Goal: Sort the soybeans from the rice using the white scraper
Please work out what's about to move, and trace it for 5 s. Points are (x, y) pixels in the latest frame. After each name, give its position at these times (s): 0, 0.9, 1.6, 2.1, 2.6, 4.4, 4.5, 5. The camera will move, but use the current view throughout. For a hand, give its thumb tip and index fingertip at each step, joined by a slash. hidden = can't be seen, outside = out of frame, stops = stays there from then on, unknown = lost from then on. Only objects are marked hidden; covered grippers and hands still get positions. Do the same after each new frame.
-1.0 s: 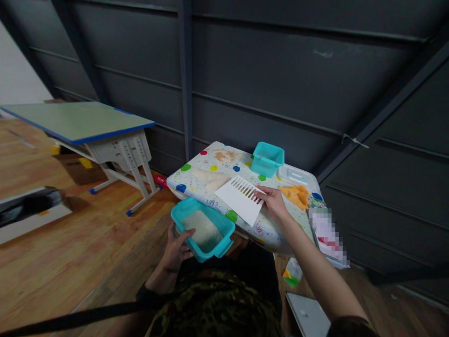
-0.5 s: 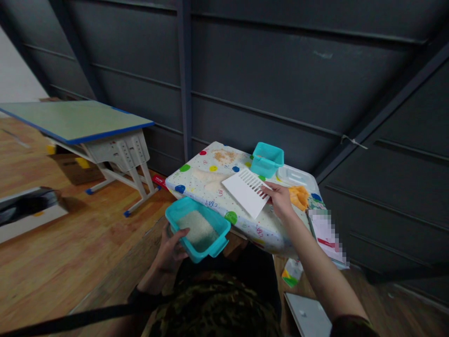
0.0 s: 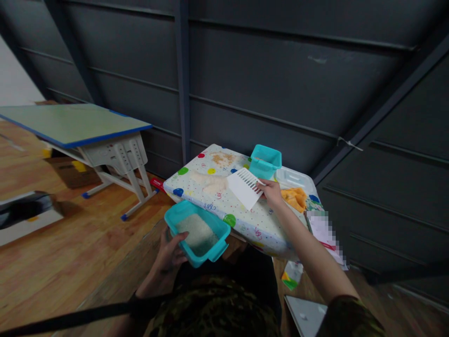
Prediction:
white slotted scraper: (245, 187) (246, 184) (233, 202) (244, 184) (235, 186) (217, 198) (214, 202) (220, 172)
teal container with rice: (197, 233) (199, 233) (198, 230) (197, 231) (196, 229) hidden (191, 228) (185, 225)
pile of loose white rice: (210, 183) (210, 183) (207, 192) (203, 188) (203, 188) (196, 199) (193, 208) (193, 186)
right hand: (254, 183)/(254, 181) (257, 179)/(256, 177) (241, 196)/(239, 192) (252, 179)/(253, 178) (243, 182)/(243, 178) (226, 190)/(224, 187) (224, 193)/(222, 189) (228, 168)/(228, 165)

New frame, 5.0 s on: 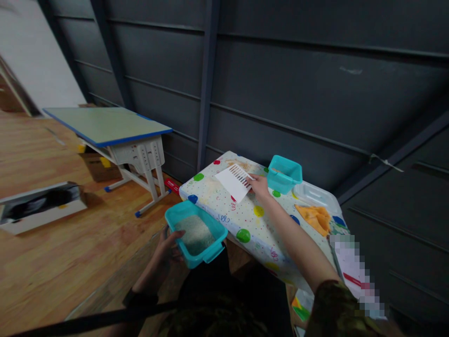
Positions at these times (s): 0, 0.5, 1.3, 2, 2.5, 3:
white slotted scraper: (234, 182) (226, 196) (228, 174) (212, 192) (216, 187) (220, 180)
teal container with rice: (196, 233) (195, 233) (184, 229) (185, 226) (185, 226) (176, 222)
pile of loose white rice: (207, 194) (205, 198) (205, 195) (197, 199) hidden hidden
left hand: (185, 230)/(173, 223) (183, 228)/(175, 222) (173, 228)/(165, 221) (176, 224)/(163, 219) (175, 225)/(163, 219) (167, 222)/(156, 216)
right hand: (244, 178)/(243, 175) (235, 190)/(234, 186) (238, 171)/(236, 167) (223, 185)/(221, 182) (227, 182)/(226, 178) (231, 177)/(228, 173)

